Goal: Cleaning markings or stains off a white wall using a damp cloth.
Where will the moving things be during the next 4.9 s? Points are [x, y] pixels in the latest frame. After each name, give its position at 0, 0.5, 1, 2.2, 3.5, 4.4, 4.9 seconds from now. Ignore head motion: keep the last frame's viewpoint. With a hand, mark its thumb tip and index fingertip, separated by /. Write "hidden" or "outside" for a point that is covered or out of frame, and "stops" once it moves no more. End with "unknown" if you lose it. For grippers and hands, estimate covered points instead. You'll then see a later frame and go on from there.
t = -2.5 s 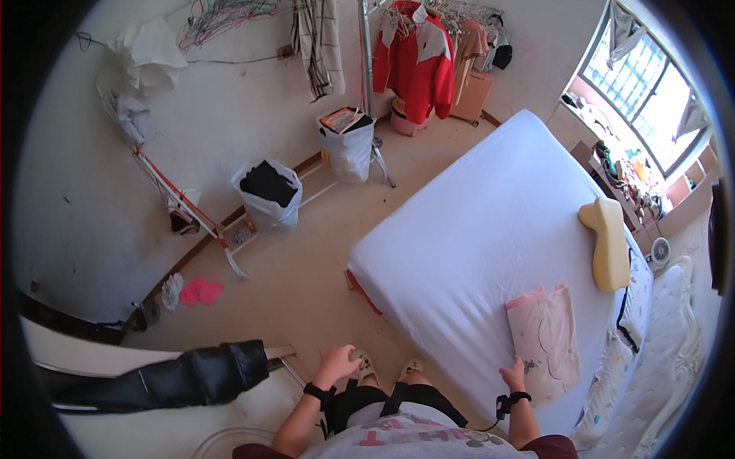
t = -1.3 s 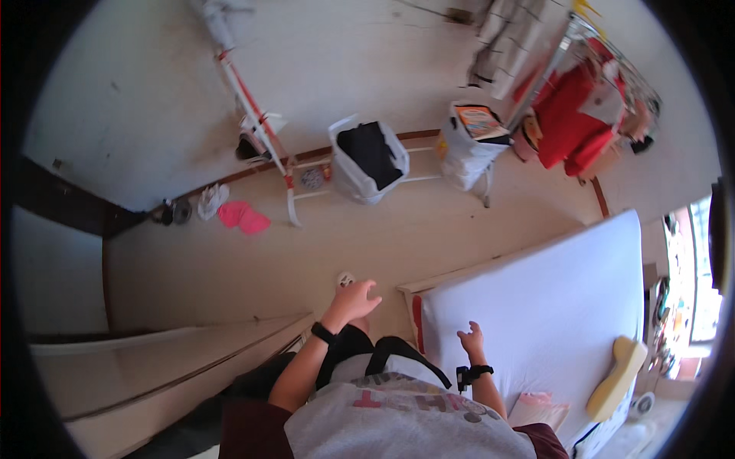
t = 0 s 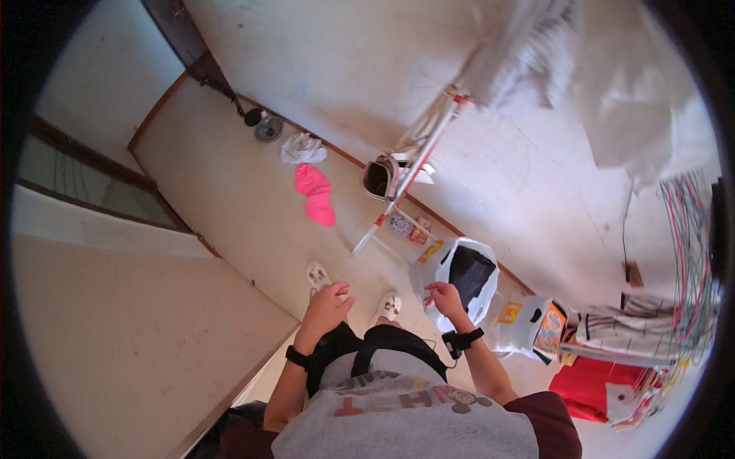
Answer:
white printed cloth: [303, 149] [303, 149] [303, 149] [295, 145] [150, 144] [108, 142] [101, 131]
left hand: [354, 301]/[348, 288] [244, 243]/[243, 237] [215, 217]/[214, 211] [228, 192]/[228, 197] [141, 178]/[144, 170] [101, 143]/[100, 148] [87, 139]/[97, 133]
right hand: [434, 292]/[425, 289] [356, 217]/[354, 219] [329, 174]/[328, 175] [310, 151]/[315, 150] [160, 129]/[162, 131] [142, 87]/[141, 86] [148, 34]/[157, 17]

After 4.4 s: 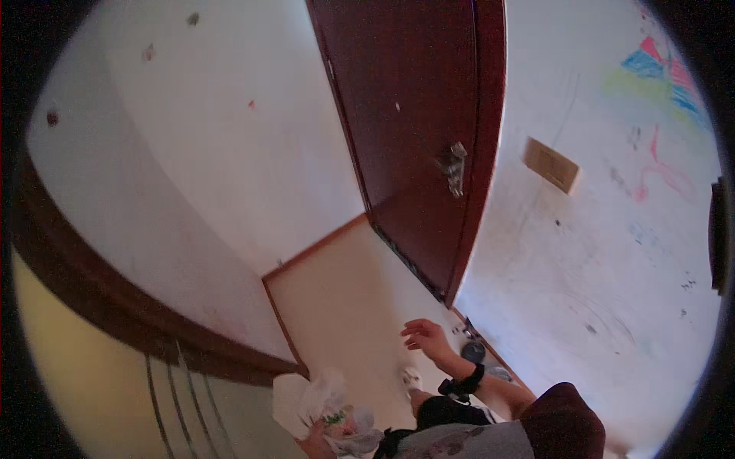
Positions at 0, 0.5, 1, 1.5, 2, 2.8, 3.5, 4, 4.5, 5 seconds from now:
white printed cloth: [324, 415] [292, 335] [269, 305] [269, 296] [290, 308] [342, 200] [412, 132] [506, 112] [532, 100] [556, 100]
dark red wooden door: [402, 126] [402, 126] [390, 90] [351, 85] [253, 111] [322, 74] hidden hidden hidden hidden
left hand: [314, 423]/[301, 411] [259, 340]/[282, 332] [242, 320]/[266, 308] [230, 306]/[259, 294] [258, 290]/[286, 292] [343, 171]/[350, 179] [418, 129]/[416, 129] [496, 99]/[498, 102] [525, 92]/[525, 95] [545, 87]/[545, 89]
right hand: [410, 337]/[405, 327] [421, 184]/[443, 162] [416, 191]/[432, 174] [315, 234]/[328, 229] [248, 231]/[246, 211] [347, 157]/[333, 150] [453, 121]/[450, 119] [496, 113]/[494, 113] [526, 101]/[525, 101] [553, 100]/[553, 101]

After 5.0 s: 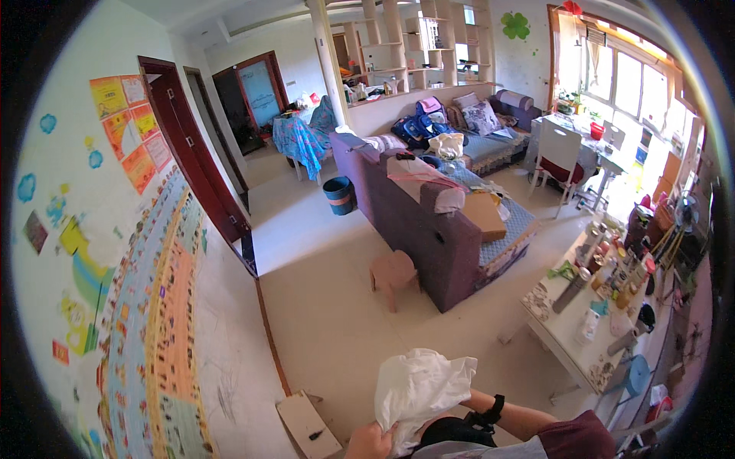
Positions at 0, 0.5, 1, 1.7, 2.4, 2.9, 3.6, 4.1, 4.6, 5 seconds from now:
white printed cloth: [420, 390] [291, 261] [251, 189] [257, 153] [252, 139] [240, 137] [223, 140] [202, 152] [180, 163] [165, 171]
left hand: [389, 431]/[386, 426] [281, 273]/[281, 282] [255, 191]/[256, 195] [259, 166]/[250, 160] [244, 146]/[246, 146] [234, 143]/[238, 144] [226, 141]/[218, 146] [208, 152]/[204, 157] [180, 167]/[178, 171] [166, 171]/[164, 174]
right hand: [420, 403]/[411, 394] [315, 276]/[308, 274] [266, 207]/[265, 199] [257, 154]/[255, 158] [260, 136]/[262, 134] [244, 135]/[241, 137] [226, 140]/[224, 142] [201, 152]/[200, 156] [185, 157]/[181, 163] [171, 169]/[168, 173]

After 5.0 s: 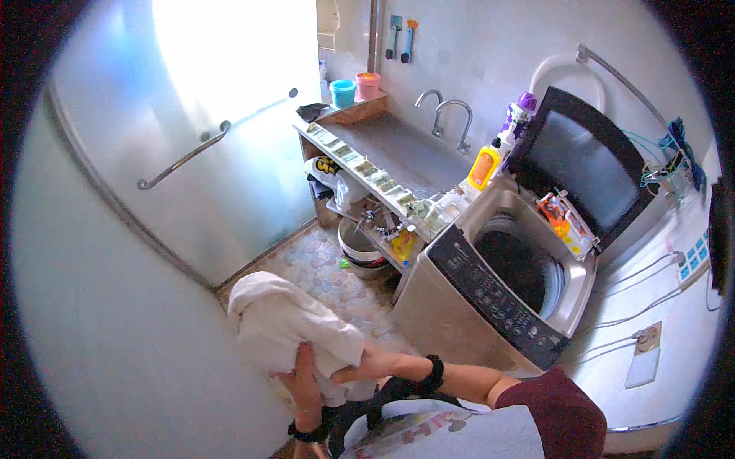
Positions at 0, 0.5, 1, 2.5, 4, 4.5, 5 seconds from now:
white printed cloth: [296, 333] [272, 219] [371, 137] [419, 171] stops
bunch of green banknotes: [384, 181] [384, 181] hidden [364, 166] [339, 155] [330, 150] [322, 140]
left hand: [304, 344]/[281, 331] [264, 200]/[259, 193] [289, 117]/[293, 115] [357, 157]/[351, 157] [336, 148]/[344, 136] [324, 143]/[322, 141] [320, 136]/[325, 124]
right hand: [334, 383]/[320, 328] [281, 208]/[288, 192] [345, 120]/[351, 111] [395, 142]/[400, 140] [338, 154]/[343, 151] [332, 152]/[340, 144] [324, 139]/[328, 134]

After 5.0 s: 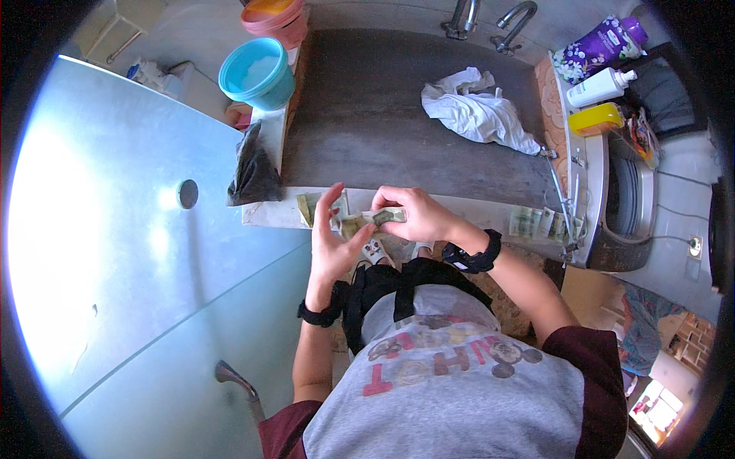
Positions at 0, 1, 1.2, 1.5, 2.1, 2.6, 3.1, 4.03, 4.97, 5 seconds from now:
bunch of green banknotes: [367, 220] [323, 204] [323, 204] [323, 204] [323, 204] [323, 204] [323, 204] [323, 204] [308, 206] [309, 205]
bunch of green banknotes: [532, 223] [532, 223] [532, 223] [511, 224] [506, 231] [507, 223] [350, 187] [313, 190] [309, 201] [309, 200]
left hand: [367, 225]/[338, 188] [390, 212]/[383, 192] [463, 228]/[464, 211] [500, 236]/[500, 204] [508, 225]/[505, 219] [513, 221]/[510, 210] [342, 202]/[340, 192] [325, 223]/[323, 205] [278, 248]/[271, 231] [278, 248]/[271, 232]
right hand: [384, 227]/[379, 210] [522, 224]/[531, 203] [517, 225]/[529, 201] [520, 227]/[525, 202] [541, 215]/[539, 200] [560, 231]/[563, 218] [550, 228]/[552, 217] [376, 206]/[371, 196] [333, 234]/[326, 229] [337, 236]/[329, 232]

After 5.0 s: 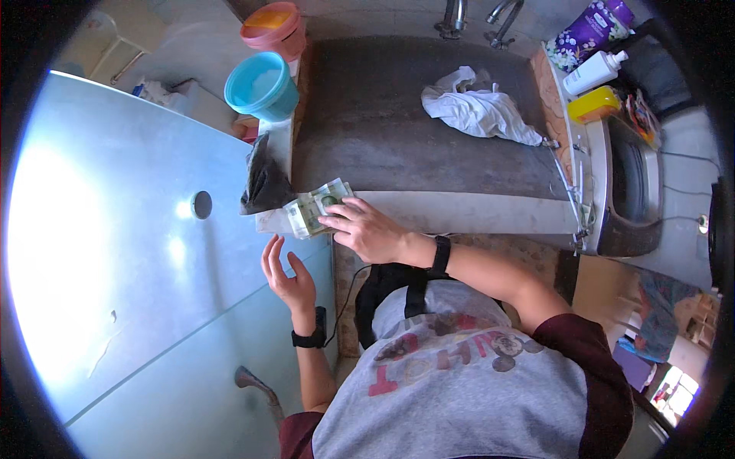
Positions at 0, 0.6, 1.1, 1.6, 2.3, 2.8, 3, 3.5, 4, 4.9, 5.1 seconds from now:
white printed cloth: [475, 109] [475, 109] [475, 109] [475, 109] [475, 109] [475, 109] [475, 109] [475, 109] [461, 105] [470, 92] [466, 92]
bunch of green banknotes: [318, 209] [330, 206] [330, 206] [330, 206] [330, 206] [330, 206] [342, 206] [322, 210] [302, 214] stops
single green banknote: [583, 216] [583, 216] [576, 220] [537, 233] [300, 214] hidden hidden hidden hidden hidden hidden
left hand: [291, 252]/[283, 237] [431, 228]/[435, 210] [513, 222]/[521, 214] [543, 245]/[535, 213] [290, 219]/[281, 210] [303, 185]/[283, 165] [346, 183]/[324, 149] [325, 238]/[323, 175] [422, 191]/[407, 125] [462, 110]/[450, 81] [461, 105]/[445, 81]
right hand: [347, 237]/[340, 234] [530, 206]/[534, 200] [586, 216]/[589, 215] [550, 231]/[556, 224] [535, 188]/[535, 180] [547, 77]/[542, 57] [508, 83]/[499, 70] [478, 101]/[469, 96] [488, 140]/[473, 102] [463, 102]/[467, 82] [459, 97]/[465, 82]

